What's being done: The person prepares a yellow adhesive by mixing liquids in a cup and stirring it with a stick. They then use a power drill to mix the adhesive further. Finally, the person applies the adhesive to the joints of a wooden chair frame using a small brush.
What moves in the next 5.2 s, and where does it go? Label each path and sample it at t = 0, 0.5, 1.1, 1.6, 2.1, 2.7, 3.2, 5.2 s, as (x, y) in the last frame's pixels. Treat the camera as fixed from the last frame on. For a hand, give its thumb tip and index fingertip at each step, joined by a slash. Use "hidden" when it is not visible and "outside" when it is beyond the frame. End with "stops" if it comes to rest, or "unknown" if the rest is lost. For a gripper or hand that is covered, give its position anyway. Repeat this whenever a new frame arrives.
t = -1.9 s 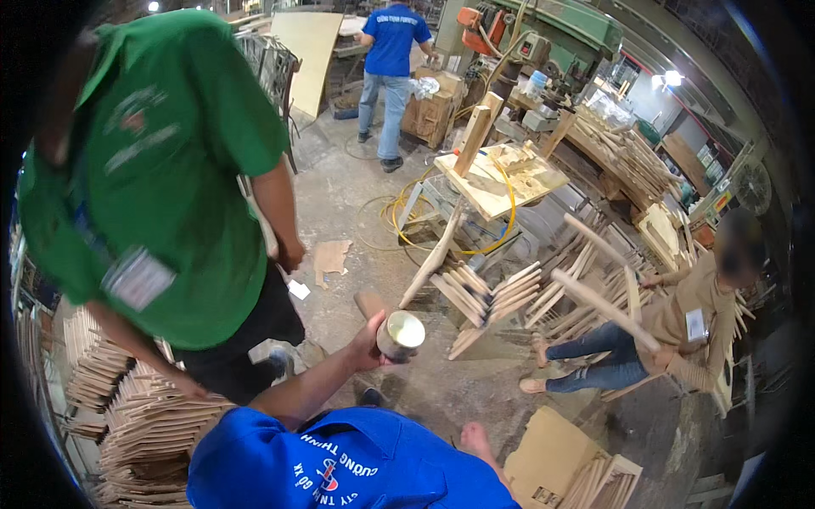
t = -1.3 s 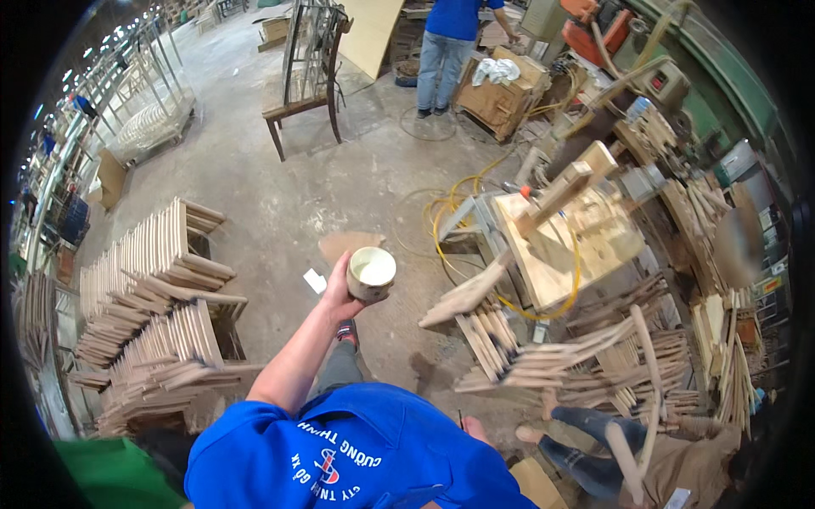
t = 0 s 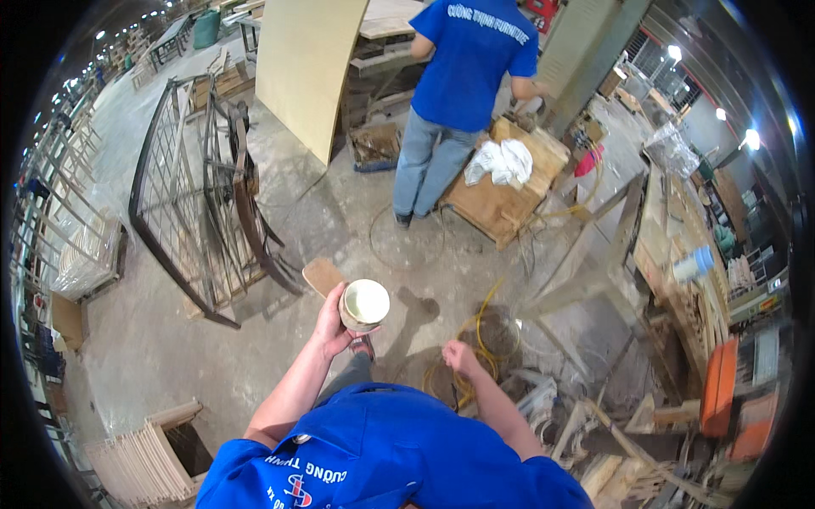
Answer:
white cup with flat wooden base: (364, 304) (369, 155) (349, 102) (341, 79) (391, 73) (447, 67) (478, 64) (589, 89)
left hand: (340, 284)/(367, 286) (350, 142)/(367, 147) (332, 94)/(346, 97) (329, 71)/(340, 75) (388, 64)/(396, 71) (444, 58)/(449, 65) (475, 55)/(479, 63) (594, 85)/(593, 91)
right hand: (442, 351)/(442, 354) (446, 321)/(447, 326) (415, 132)/(415, 129) (406, 137)/(415, 142) (413, 136)/(421, 147) unknown

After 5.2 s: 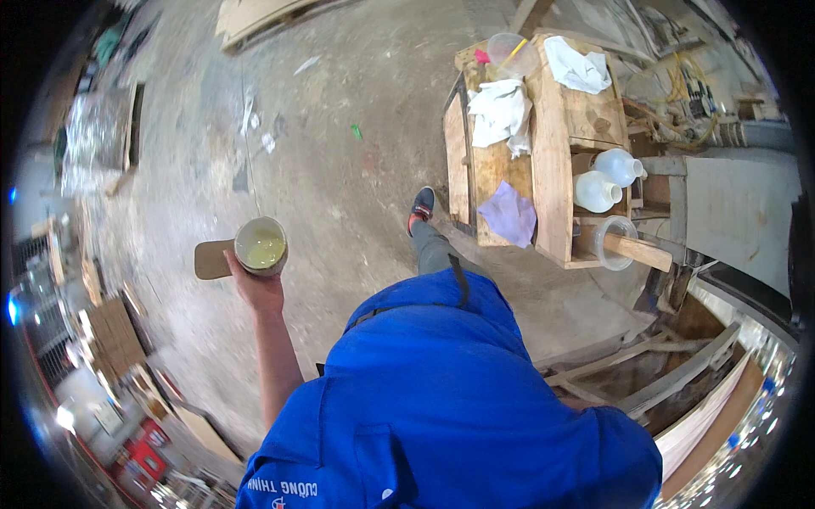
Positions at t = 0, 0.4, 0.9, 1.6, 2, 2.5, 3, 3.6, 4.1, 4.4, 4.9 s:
white cup with flat wooden base: (261, 246) (280, 93) outside outside outside outside outside outside outside outside (432, 10)
plastic bottle of amber liquid: (595, 191) (595, 191) (595, 191) (595, 191) (596, 193) (664, 213) outside outside outside outside outside
left hand: (224, 254)/(242, 236) (253, 83)/(277, 81) outside outside outside outside outside outside outside outside outside/(452, 2)

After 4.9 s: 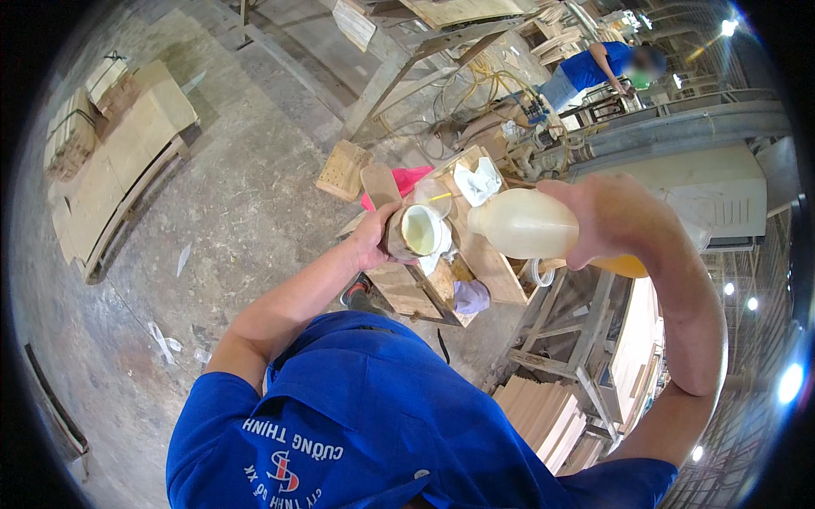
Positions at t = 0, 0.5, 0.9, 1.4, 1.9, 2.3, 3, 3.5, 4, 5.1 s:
white cup with flat wooden base: (416, 232) (414, 235) (409, 233) (414, 232) (420, 225) (422, 228) (429, 235) (444, 242) (456, 238) (422, 172)
plastic bottle of amber liquid: (541, 227) (542, 232) (534, 226) (529, 220) (516, 218) (521, 224) (516, 242) (506, 262) (480, 294) (523, 253)
left hand: (399, 202)/(421, 212) (397, 207)/(420, 216) (391, 205)/(413, 212) (395, 201)/(416, 211) (400, 189)/(423, 195) (403, 193)/(424, 200) (420, 198)/(435, 206) (439, 206)/(444, 210) (460, 210)/(463, 217) (420, 149)/(436, 164)
right hand: (585, 261)/(556, 207) (583, 268)/(555, 209) (576, 266)/(548, 207) (573, 257)/(543, 199) (564, 237)/(527, 179) (567, 244)/(531, 182) (562, 269)/(535, 210) (528, 295)/(524, 237) (500, 312)/(463, 283) (501, 250)/(521, 261)

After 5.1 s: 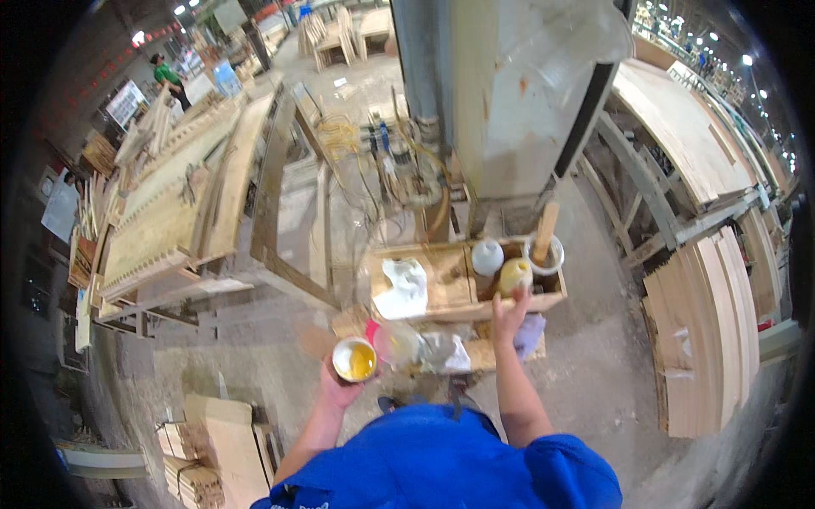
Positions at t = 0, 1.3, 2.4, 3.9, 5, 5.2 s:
white cup with flat wooden base: (354, 360) (371, 337) (341, 377) (284, 384) (331, 375) (332, 384)
whitish plastic bottle of clear liquid: (486, 258) (446, 219) (318, 390) (327, 405) (486, 253) (489, 243)
left hand: (334, 349)/(356, 339) (341, 332)/(364, 318) (310, 368)/(331, 356) (260, 393)/(260, 370) (309, 378)/(326, 361) (311, 384)/(328, 368)
right hand: (497, 296)/(523, 281) (476, 253)/(460, 178) (378, 401)/(292, 352) (367, 424)/(318, 380) (467, 272)/(495, 237) (482, 256)/(512, 236)

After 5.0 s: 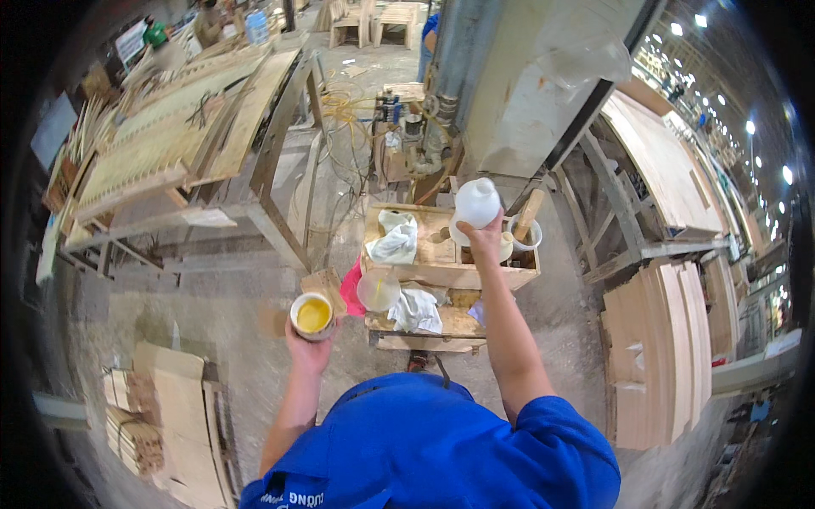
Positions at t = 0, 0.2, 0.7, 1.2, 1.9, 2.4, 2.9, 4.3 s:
white cup with flat wooden base: (312, 316) (312, 324) (328, 313) (344, 322) (363, 394) (405, 381) (484, 359) (495, 389)
whitish plastic bottle of clear liquid: (475, 209) (472, 210) (474, 225) stops
flat wooden stirring stick: (528, 214) (528, 214) (528, 214) (540, 219) (541, 258) (542, 254) (548, 246) (514, 307)
left hand: (289, 316)/(308, 300) (290, 322)/(310, 307) (308, 310)/(326, 295) (326, 319)/(343, 302) (347, 392)/(363, 376) (389, 380)/(404, 361) (469, 357)/(480, 333) (477, 388)/(489, 366)
right hand: (458, 222)/(483, 198) (464, 221)/(493, 206) (504, 212)/(508, 208) (552, 210)/(556, 207) (546, 290)/(547, 285) (548, 282)/(546, 278) (558, 268)/(557, 258) (525, 318)/(524, 326)

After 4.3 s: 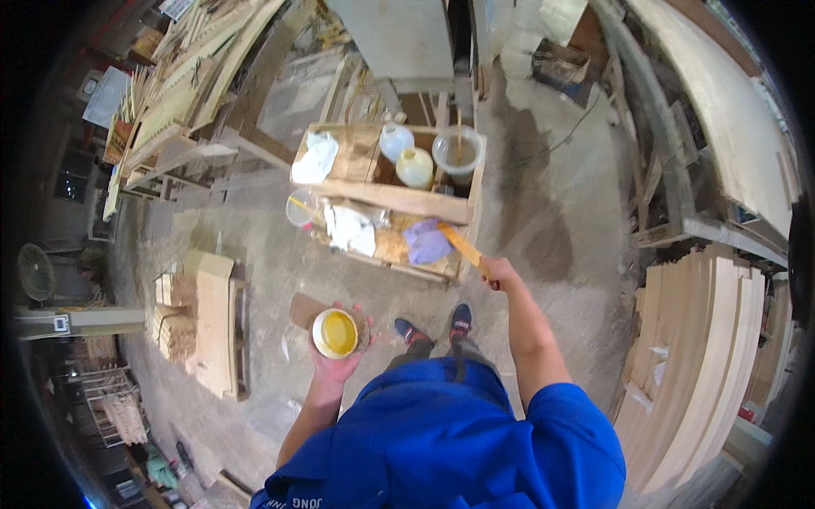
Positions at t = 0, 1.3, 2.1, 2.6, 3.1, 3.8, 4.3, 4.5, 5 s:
white cup with flat wooden base: (335, 333) (353, 279) (339, 286) (337, 282) (329, 283) (354, 277) (347, 281) (356, 273) (355, 274)
flat wooden stirring stick: (463, 248) (296, 294) (284, 300) (299, 293) (296, 299) (340, 283) (308, 292) (308, 282) (290, 288)
left hand: (311, 324)/(335, 307) (325, 274)/(341, 257) (312, 280)/(328, 260) (308, 276)/(326, 256) (298, 273)/(322, 250) (315, 264)/(340, 245) stops
right hand: (478, 265)/(477, 274) (299, 264)/(297, 287) (276, 281)/(284, 297) (275, 286)/(288, 303) (285, 265)/(296, 295) (323, 253)/(323, 276) (334, 249)/(312, 286) (343, 237)/(319, 281) (319, 242)/(305, 285)

